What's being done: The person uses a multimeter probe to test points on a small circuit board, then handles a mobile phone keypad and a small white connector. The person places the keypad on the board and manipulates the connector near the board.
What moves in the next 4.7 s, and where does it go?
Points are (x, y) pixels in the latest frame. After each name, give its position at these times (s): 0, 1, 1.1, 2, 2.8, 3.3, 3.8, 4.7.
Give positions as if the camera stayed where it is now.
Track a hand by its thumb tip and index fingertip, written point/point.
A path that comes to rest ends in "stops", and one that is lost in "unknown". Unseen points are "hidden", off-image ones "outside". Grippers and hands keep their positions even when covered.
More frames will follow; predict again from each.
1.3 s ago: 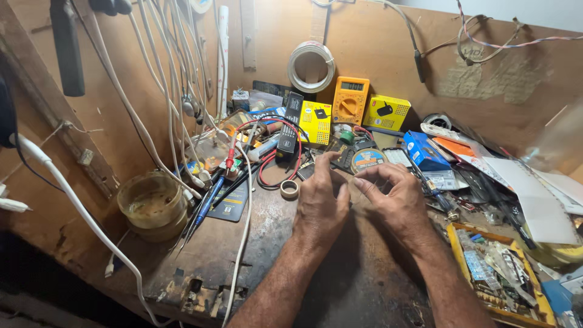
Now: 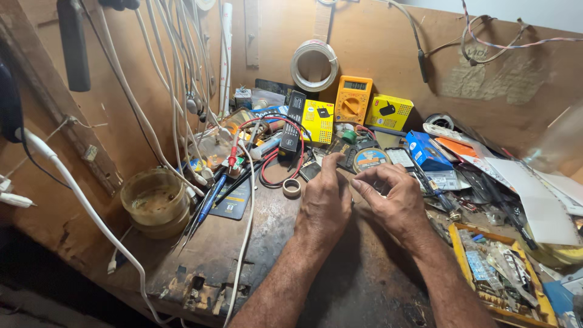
phone circuit board with screen and white keypad: (317, 179) (317, 179) (317, 179) (342, 178) (344, 162) (344, 166) stops
left hand: (344, 185)/(339, 154) (311, 185)/(296, 166) (293, 182)/(286, 167) (315, 168)/(309, 151) (342, 174)/(345, 168) (345, 176)/(348, 169) (347, 182)/(349, 168) (346, 184)/(347, 172)
right hand: (353, 187)/(360, 180) (350, 186)/(357, 180) (341, 193)/(354, 178) (340, 193)/(377, 165) (365, 174)/(386, 159) (360, 181)/(376, 166) stops

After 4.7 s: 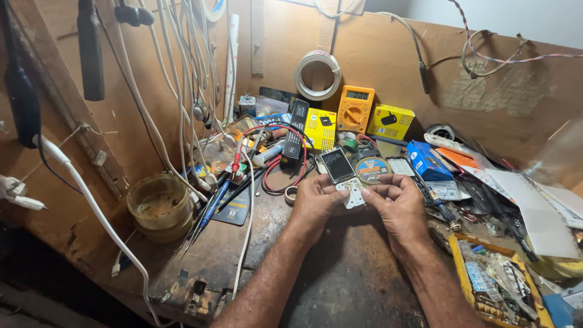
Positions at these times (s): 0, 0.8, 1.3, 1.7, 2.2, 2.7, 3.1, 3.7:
right hand: (364, 191)/(379, 177) (366, 191)/(381, 177) (364, 191)/(381, 177) (365, 192)/(381, 176) (366, 178)/(369, 181) (357, 184)/(358, 185) (353, 183)/(360, 183) (349, 185)/(358, 186)

